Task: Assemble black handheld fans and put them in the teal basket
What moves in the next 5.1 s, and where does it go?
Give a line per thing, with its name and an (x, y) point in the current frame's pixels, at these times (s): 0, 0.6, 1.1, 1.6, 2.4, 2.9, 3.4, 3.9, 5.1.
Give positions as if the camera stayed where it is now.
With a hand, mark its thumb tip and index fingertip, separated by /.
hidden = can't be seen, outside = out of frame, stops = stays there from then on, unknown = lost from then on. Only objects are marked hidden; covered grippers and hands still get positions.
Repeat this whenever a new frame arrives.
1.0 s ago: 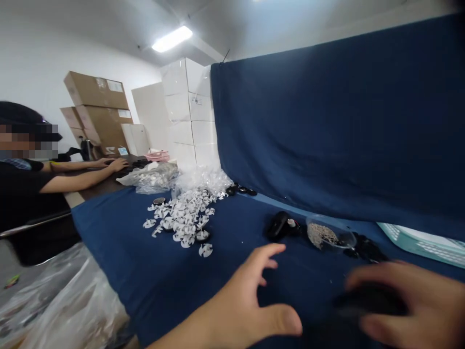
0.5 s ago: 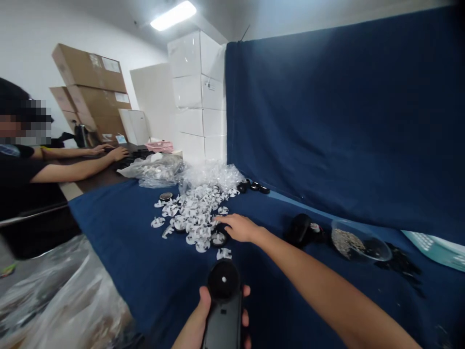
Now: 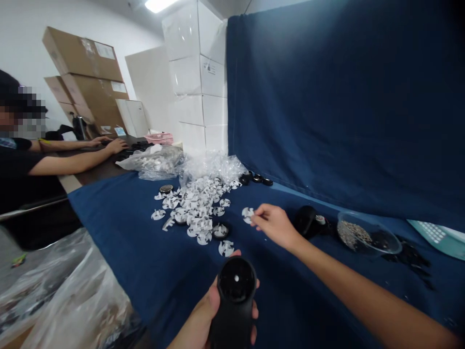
black handheld fan body: (235, 306) (322, 301) (333, 298) (333, 295) (323, 291) (318, 293) (314, 285) (312, 282) hidden
white fan blade: (248, 215) (435, 310) (398, 287) (380, 280) (353, 271) (345, 268) (338, 258) (331, 261) hidden
left hand: (214, 284)/(239, 259) (304, 255)/(321, 258) (312, 254)/(332, 255) (314, 254)/(331, 253) (313, 253)/(323, 252) (311, 253)/(316, 254) (308, 248)/(309, 244) (308, 246)/(308, 241) unknown
right hand: (248, 216)/(247, 216) (458, 326)/(413, 276) (403, 303)/(390, 268) unknown

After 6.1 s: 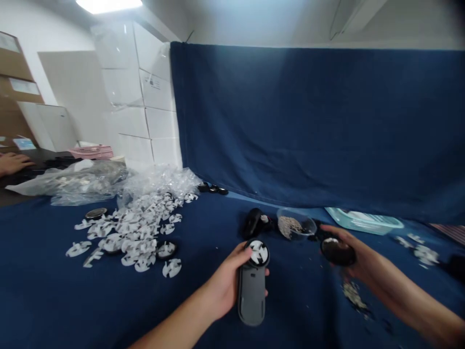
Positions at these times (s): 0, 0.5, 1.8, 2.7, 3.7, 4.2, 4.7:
black handheld fan body: (252, 286) (307, 271) (302, 294) (282, 309) outside outside (273, 335)
white fan blade: (258, 253) (295, 245) (296, 252) hidden hidden hidden hidden
round black grille cap: (338, 252) (359, 272) (349, 269) (326, 295) outside (361, 322) (336, 339)
left hand: (252, 247)/(258, 247) (286, 249)/(300, 257) (291, 259)/(288, 247) (293, 266)/(313, 308) (354, 340)/outside (334, 291)/(340, 322) (293, 284)/outside
right hand: (336, 230)/(322, 228) (376, 278)/(378, 281) (360, 276)/(347, 254) (336, 319)/(311, 277) outside outside/(359, 278) outside

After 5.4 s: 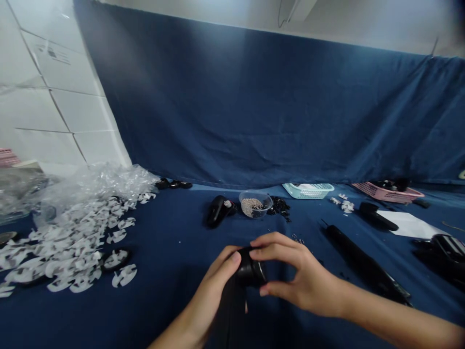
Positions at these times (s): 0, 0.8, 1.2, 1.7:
black handheld fan body: (234, 293) (230, 284) (224, 261) (126, 268)
round black grille cap: (259, 268) (247, 250) (240, 240) (162, 221)
left hand: (240, 251)/(252, 263) (233, 248)/(235, 240) (229, 244)/(228, 225) (144, 231)/(159, 215)
right hand: (263, 295)/(251, 261) (261, 252)/(256, 276) (236, 240)/(221, 213) (162, 213)/(155, 186)

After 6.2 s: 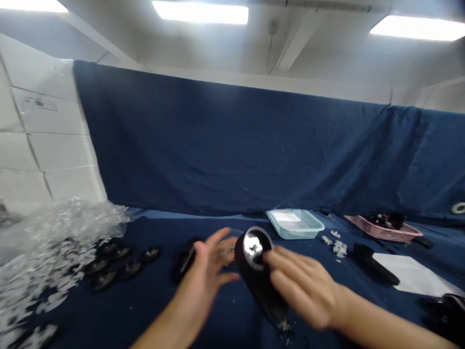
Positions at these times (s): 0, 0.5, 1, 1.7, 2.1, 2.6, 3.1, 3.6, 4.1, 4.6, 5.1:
black handheld fan body: (262, 274) (193, 335) (213, 292) (183, 299) (126, 340) (107, 330) outside outside outside outside outside
round black grille cap: (150, 254) (150, 254) (150, 254) (150, 254) (150, 254) (142, 263) (195, 305) (192, 336) (174, 335) (174, 335) hidden
white fan blade: hidden outside outside outside outside outside outside outside (120, 348) (154, 330) (152, 345)
left hand: (200, 238)/(227, 233) (208, 241)/(240, 282) (203, 250)/(202, 226) (189, 250)/(189, 223) (150, 281)/(181, 301) (127, 289)/(162, 298) (136, 314)/(149, 319) outside (101, 347)/outside outside/(124, 331) outside/(153, 330)
right hand: (283, 282)/(267, 280) outside (239, 260)/(237, 238) (223, 266)/(218, 246) (176, 279)/(174, 265) (132, 263)/(134, 258) (188, 317)/(193, 307) (194, 342)/(192, 325) outside/(120, 324) outside/(150, 326) outside/(147, 341)

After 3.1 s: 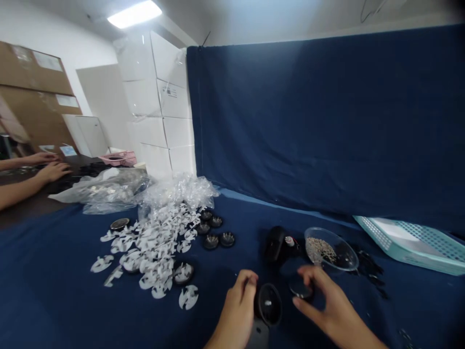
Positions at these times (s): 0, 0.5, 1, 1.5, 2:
black handheld fan body: (262, 322) (261, 340) (261, 340) (261, 340) (266, 339)
round black grille cap: (300, 286) (303, 315) (310, 316) (310, 316) hidden
white fan blade: (188, 297) (191, 297) (281, 313) (282, 299) (274, 308)
left hand: (254, 275)/(262, 281) (186, 308)/(198, 293) (272, 307)/(279, 321) (262, 305)/(255, 287) (272, 341)/(278, 298)
right hand: (299, 296)/(303, 289) (312, 324)/(303, 305) outside/(289, 295) (286, 317)/(279, 295) (274, 320)/(270, 303)

